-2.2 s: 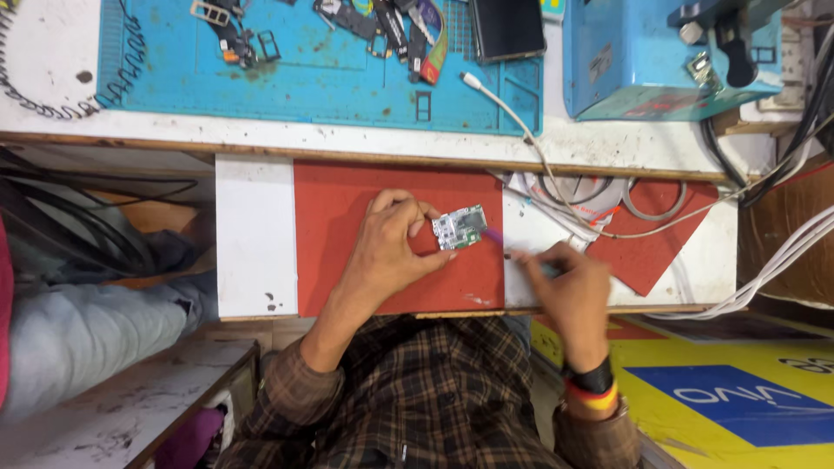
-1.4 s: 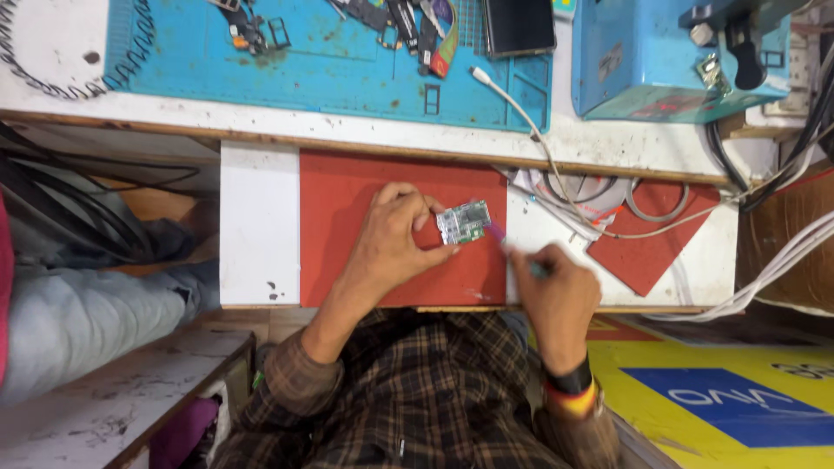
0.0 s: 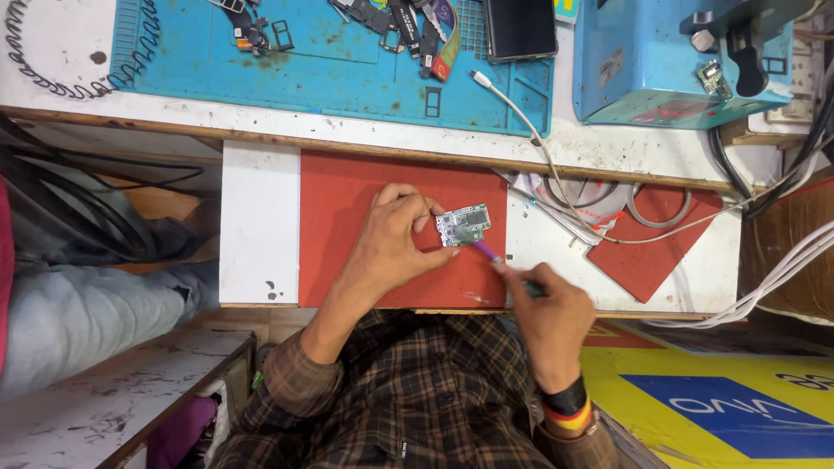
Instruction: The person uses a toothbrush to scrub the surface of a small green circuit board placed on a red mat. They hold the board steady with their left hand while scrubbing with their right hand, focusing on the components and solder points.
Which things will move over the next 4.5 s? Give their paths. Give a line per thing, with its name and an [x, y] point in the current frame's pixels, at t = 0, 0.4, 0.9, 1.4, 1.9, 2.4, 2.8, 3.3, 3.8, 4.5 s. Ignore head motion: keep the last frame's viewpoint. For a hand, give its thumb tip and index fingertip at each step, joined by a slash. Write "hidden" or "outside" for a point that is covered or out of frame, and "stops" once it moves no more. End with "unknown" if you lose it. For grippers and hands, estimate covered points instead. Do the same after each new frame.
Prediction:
purple and teal toothbrush: [498, 261] [513, 240] [506, 258] [505, 251] [497, 261] [496, 251] [483, 268] [485, 257] stops
left hand: [451, 251]/[436, 218] [450, 249]/[435, 220] [450, 260]/[417, 242] [447, 259]/[417, 237] [440, 249]/[411, 230] [441, 250]/[412, 233] [441, 251]/[418, 229] [442, 255]/[429, 215] [441, 258]/[419, 224] [445, 261]/[420, 179]
right hand: [505, 269]/[521, 280] [521, 251]/[536, 264] [513, 262]/[535, 279] [512, 260]/[537, 278] [503, 268]/[527, 279] [501, 257]/[528, 274] [486, 275]/[512, 291] [486, 261]/[516, 279] stops

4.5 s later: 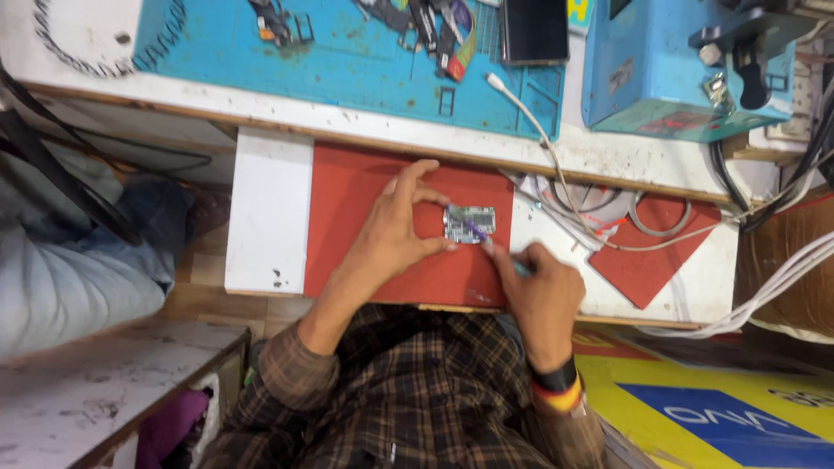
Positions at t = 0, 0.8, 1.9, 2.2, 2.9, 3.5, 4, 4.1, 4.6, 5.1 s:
purple and teal toothbrush: [490, 242] [497, 266] [506, 243] [512, 245] [520, 240] [520, 236] [511, 256] [516, 246] [510, 249] [510, 242]
left hand: [453, 247]/[433, 163] [454, 248]/[428, 153] [459, 247]/[431, 207] [454, 247]/[425, 211] [454, 240]/[422, 210] [456, 246]/[425, 216] [455, 238]/[422, 211] [454, 241]/[422, 214] [459, 237]/[427, 210] [456, 244]/[439, 210]
right hand: [491, 248]/[523, 272] [501, 271]/[526, 289] [510, 248]/[534, 266] [516, 251]/[540, 269] [520, 242]/[548, 262] [525, 242]/[548, 263] [514, 265]/[540, 281] [518, 251]/[544, 270] [513, 253]/[535, 270] [511, 250]/[534, 264]

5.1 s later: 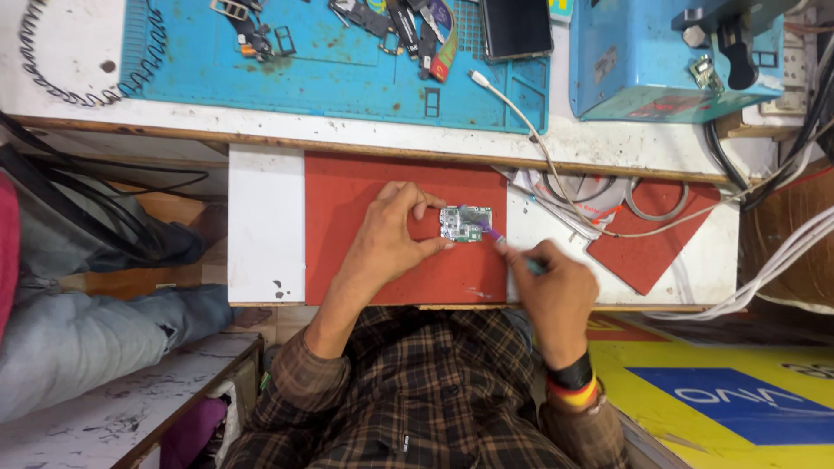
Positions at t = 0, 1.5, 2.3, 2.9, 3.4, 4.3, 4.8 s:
purple and teal toothbrush: [502, 241] [490, 253] [481, 256] [513, 244] [515, 243] [483, 256] [478, 254]
right hand: [504, 249]/[528, 262] [491, 259]/[515, 276] [483, 261]/[508, 274] [519, 251]/[544, 272] [518, 246]/[546, 269] [487, 262]/[512, 270] [481, 260]/[508, 268]

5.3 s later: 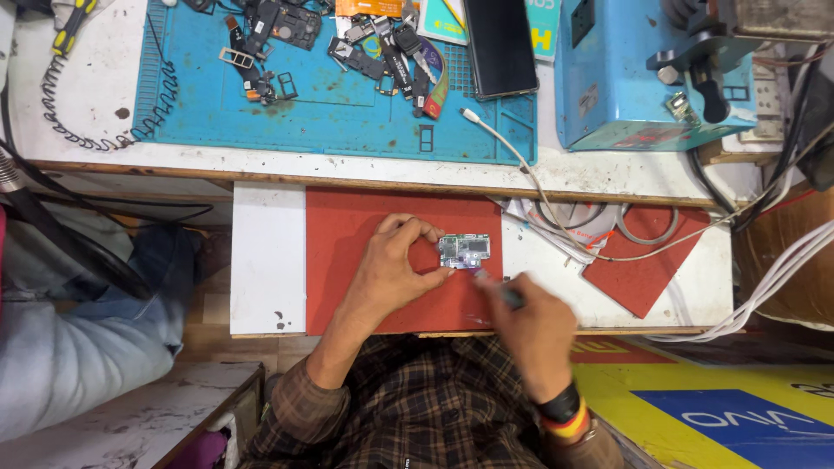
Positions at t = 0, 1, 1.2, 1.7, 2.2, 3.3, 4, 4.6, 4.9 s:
purple and teal toothbrush: [481, 275] [496, 267] [509, 261] [497, 267] [502, 259] [488, 275] [501, 262] [505, 262] [511, 273]
right hand: [483, 280]/[511, 296] [501, 275]/[523, 293] [514, 267]/[535, 282] [499, 268]/[522, 287] [506, 268]/[526, 284] [488, 279]/[515, 291] [504, 268]/[530, 285] [506, 269]/[534, 286] [515, 275]/[536, 291]

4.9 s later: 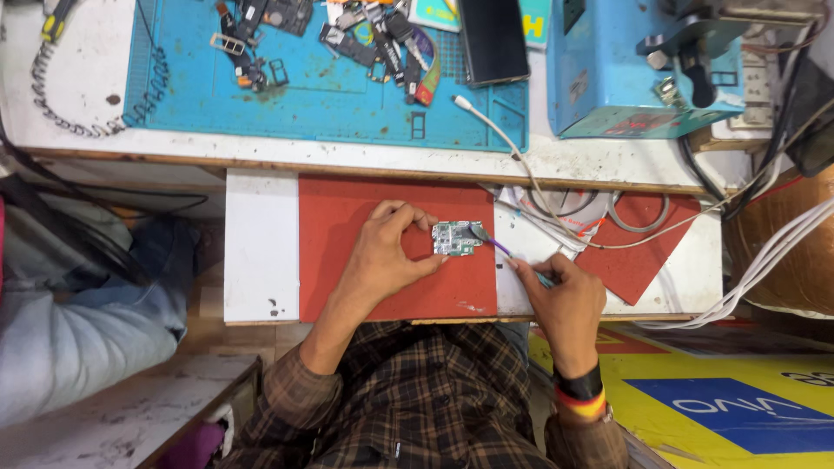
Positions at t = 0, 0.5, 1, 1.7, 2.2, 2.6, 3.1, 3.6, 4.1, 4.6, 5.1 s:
purple and teal toothbrush: [512, 258] [510, 264] [508, 249] [512, 245] [520, 246] [513, 253] [498, 258] [496, 257] [508, 250] [505, 262] [491, 261]
right hand: [516, 260]/[536, 276] [514, 269]/[540, 286] [511, 256]/[537, 273] [516, 251]/[544, 269] [526, 253]/[553, 266] [517, 260]/[544, 272] [498, 265]/[523, 277] [497, 265]/[525, 284] [511, 256]/[537, 273] [506, 269]/[534, 286] [493, 267]/[521, 283]

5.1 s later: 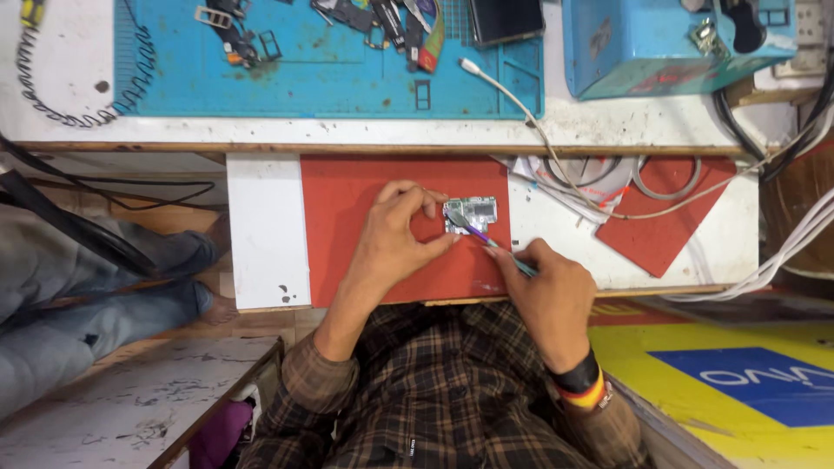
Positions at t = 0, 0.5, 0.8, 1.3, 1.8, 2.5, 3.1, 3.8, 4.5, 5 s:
purple and teal toothbrush: [493, 244] [486, 242] [484, 244] [494, 245] [491, 240] [493, 245] [487, 249] [513, 231] [527, 219] [523, 219]
right hand: [495, 250]/[525, 265] [490, 249]/[519, 265] [486, 250]/[514, 267] [495, 251]/[522, 267] [493, 247]/[522, 267] [496, 253]/[522, 273] [490, 256]/[516, 276] [515, 240]/[540, 261] [530, 226]/[553, 243] [529, 222]/[556, 232]

